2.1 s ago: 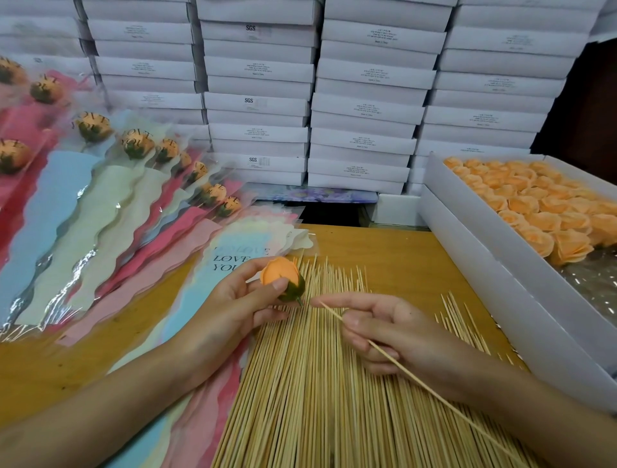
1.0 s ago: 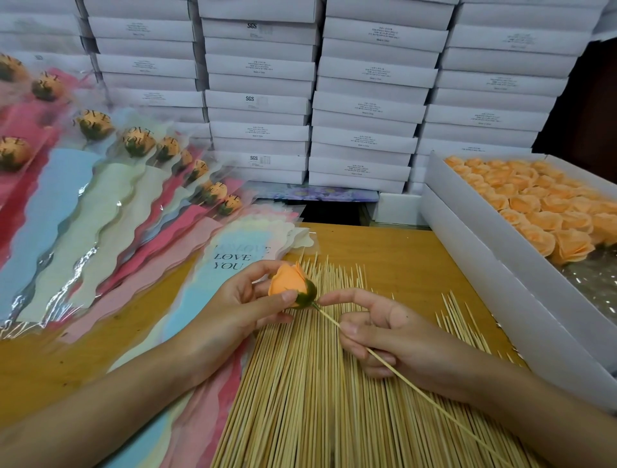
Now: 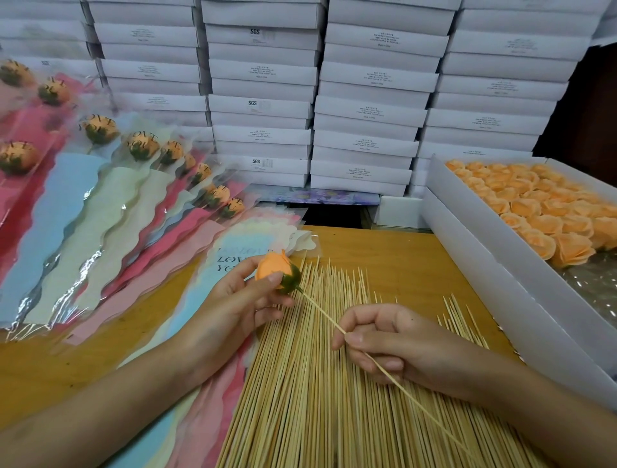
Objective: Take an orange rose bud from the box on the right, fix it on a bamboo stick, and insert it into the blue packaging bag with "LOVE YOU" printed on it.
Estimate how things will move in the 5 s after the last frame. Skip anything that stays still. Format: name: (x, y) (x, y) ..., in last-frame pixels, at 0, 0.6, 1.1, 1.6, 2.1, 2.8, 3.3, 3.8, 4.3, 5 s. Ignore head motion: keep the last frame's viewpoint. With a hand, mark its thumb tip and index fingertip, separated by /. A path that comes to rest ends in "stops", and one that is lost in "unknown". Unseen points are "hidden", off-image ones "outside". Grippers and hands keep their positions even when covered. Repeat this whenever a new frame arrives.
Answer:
orange rose bud: (278, 272) (369, 211) (404, 229) (403, 228) (404, 229) (415, 219) (410, 220) (461, 164) (554, 46) (506, 111)
bamboo stick: (390, 377) (399, 331) (356, 358) (357, 358) (357, 358) (403, 353) (397, 354) (374, 301) (409, 198) (395, 228)
blue LOVE YOU packaging bag: (190, 307) (190, 307) (181, 354) (160, 355) (161, 353) (279, 396) (268, 412) (261, 422) (262, 429) (259, 427)
left hand: (281, 278)/(286, 264) (209, 246)/(223, 242) (222, 275)/(190, 289) (203, 259)/(187, 285) (207, 249)/(211, 210) (301, 335)/(318, 294) (302, 333)/(316, 273) (291, 295)/(288, 291) (293, 296)/(287, 290) (289, 290)/(285, 292)
right hand: (341, 335)/(330, 347) (383, 272)/(364, 268) (381, 280)/(368, 270) (383, 282)/(367, 271) (380, 279)/(368, 271) (405, 266)/(389, 258) (402, 268)/(384, 259) (414, 229)/(403, 216) (450, 155)/(439, 137) (434, 182)/(423, 164)

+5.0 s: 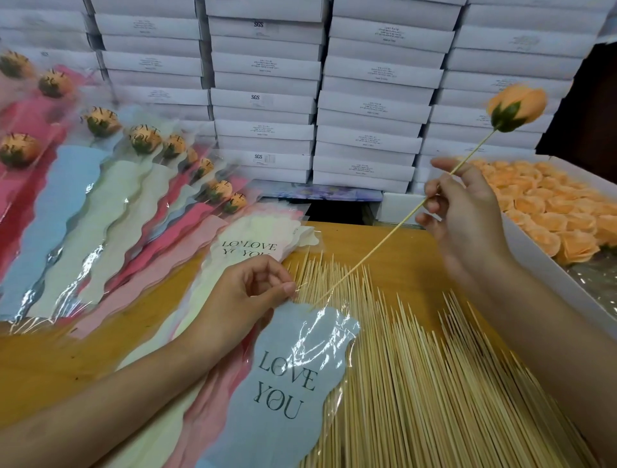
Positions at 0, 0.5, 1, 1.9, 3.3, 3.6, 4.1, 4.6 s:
orange rose bud: (516, 107) (400, 195) (351, 220) (386, 203) (361, 241) (347, 246) (340, 251) (323, 271)
bamboo stick: (400, 224) (327, 311) (291, 346) (318, 304) (284, 350) (278, 357) (273, 364) (268, 371)
blue LOVE YOU packaging bag: (268, 420) (264, 413) (263, 406) (279, 386) (270, 387) stops
left hand: (294, 285)/(290, 287) (296, 283)/(289, 282) (289, 276)/(284, 279) (308, 319)/(320, 313) (305, 325)/(308, 326) (307, 323)/(310, 323) (307, 318)/(320, 306) (306, 316)/(318, 297)
right hand: (440, 178)/(430, 160) (370, 232)/(358, 229) (322, 262)/(316, 273) (356, 237)/(347, 241) (368, 234)/(367, 225) (355, 241)/(351, 231) (356, 234)/(345, 234) (330, 256)/(341, 261)

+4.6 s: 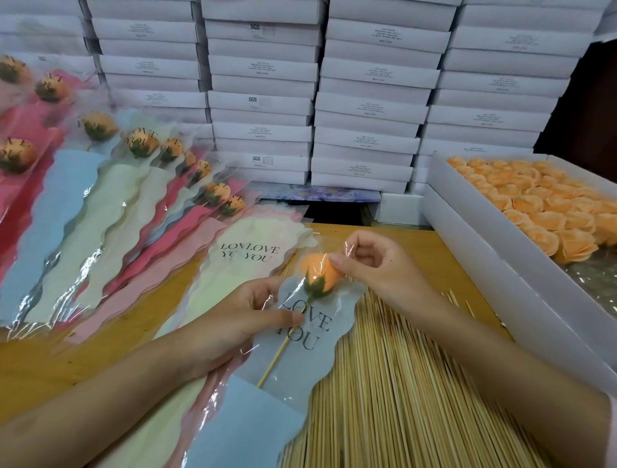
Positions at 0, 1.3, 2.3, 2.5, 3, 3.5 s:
orange rose bud: (321, 273) (314, 305) (309, 333) (308, 325) (356, 281) hidden
bamboo stick: (266, 374) (267, 391) (280, 392) (279, 386) (335, 311) hidden
blue LOVE YOU packaging bag: (265, 391) (265, 403) (266, 402) (267, 398) (280, 366) hidden
left hand: (304, 319)/(316, 299) (298, 291)/(313, 301) (310, 319)/(317, 287) (305, 309)/(301, 275) (312, 343)/(327, 237) unknown
right hand: (328, 257)/(339, 262) (316, 285)/(334, 279) (323, 259)/(340, 269) (339, 248)/(344, 264) (389, 235)/(386, 249) unknown

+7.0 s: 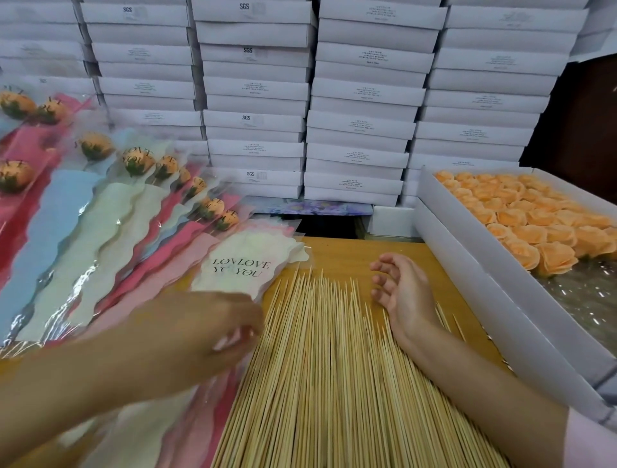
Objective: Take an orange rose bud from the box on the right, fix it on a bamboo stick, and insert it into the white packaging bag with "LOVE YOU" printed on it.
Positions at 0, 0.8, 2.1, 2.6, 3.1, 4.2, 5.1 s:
orange rose bud: (555, 260) (555, 260) (549, 256) (532, 221) (498, 150) (302, 301) (276, 284)
left hand: (260, 331)/(260, 331) (308, 356)/(290, 369) (310, 357)/(290, 373) (310, 356)/(290, 374) (309, 352)/(288, 371) (304, 331)/(301, 290) (286, 304)/(291, 293)
right hand: (389, 259)/(379, 258) (352, 230)/(349, 241) (538, 270)/(540, 242) unknown

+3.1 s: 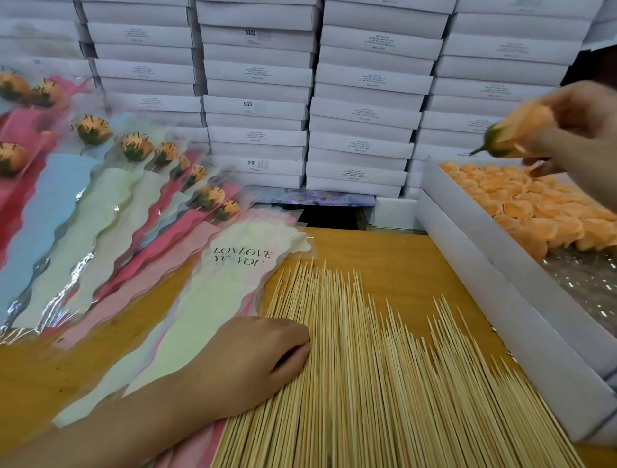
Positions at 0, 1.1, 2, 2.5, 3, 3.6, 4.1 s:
orange rose bud: (518, 132) (307, 290) (280, 272) (282, 273) (282, 273) (283, 274) (276, 271)
left hand: (313, 341)/(291, 360) (308, 320)/(304, 279) (290, 293)/(294, 283) (289, 292)/(296, 279) (289, 292)/(297, 278) (288, 295)/(296, 282) (286, 286)/(286, 267)
right hand: (519, 135)/(517, 123) (309, 289)/(300, 267) (343, 287)/(341, 264) (351, 288)/(340, 265) (351, 287)/(340, 263) (352, 290)/(341, 264) (349, 261)/(351, 229)

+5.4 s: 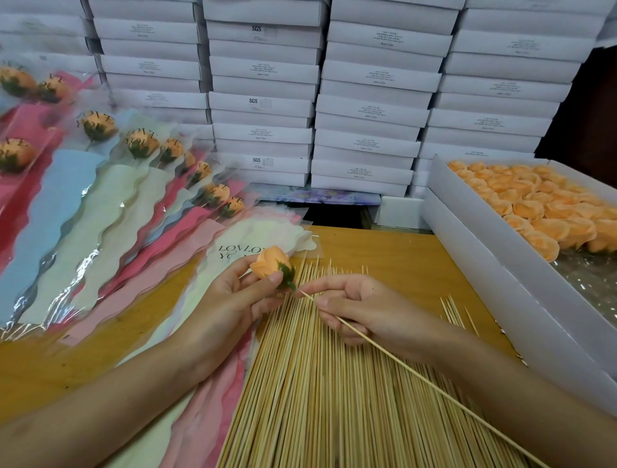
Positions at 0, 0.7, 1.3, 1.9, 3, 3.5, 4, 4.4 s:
orange rose bud: (274, 267) (272, 265) (276, 267) (282, 270) (356, 152) (357, 158) (359, 161) (369, 163)
bamboo stick: (422, 379) (416, 379) (413, 381) (414, 379) (374, 274) (375, 279) (376, 280) (380, 284)
white LOVE YOU packaging bag: (191, 307) (191, 307) (191, 307) (191, 307) (184, 351) (172, 357) (192, 352) (261, 397)
left hand: (279, 278)/(283, 257) (279, 281)/(277, 256) (287, 283)/(282, 260) (287, 283)/(282, 254) (240, 282)/(227, 245) (241, 285)/(251, 266) (243, 268)/(263, 239) (260, 348)/(308, 302)
right hand: (311, 301)/(291, 294) (310, 302)/(289, 293) (308, 304)/(288, 297) (314, 302)/(296, 284) (364, 249)/(348, 245) (364, 250)/(349, 247) (365, 249)/(350, 247) (369, 248)/(355, 245)

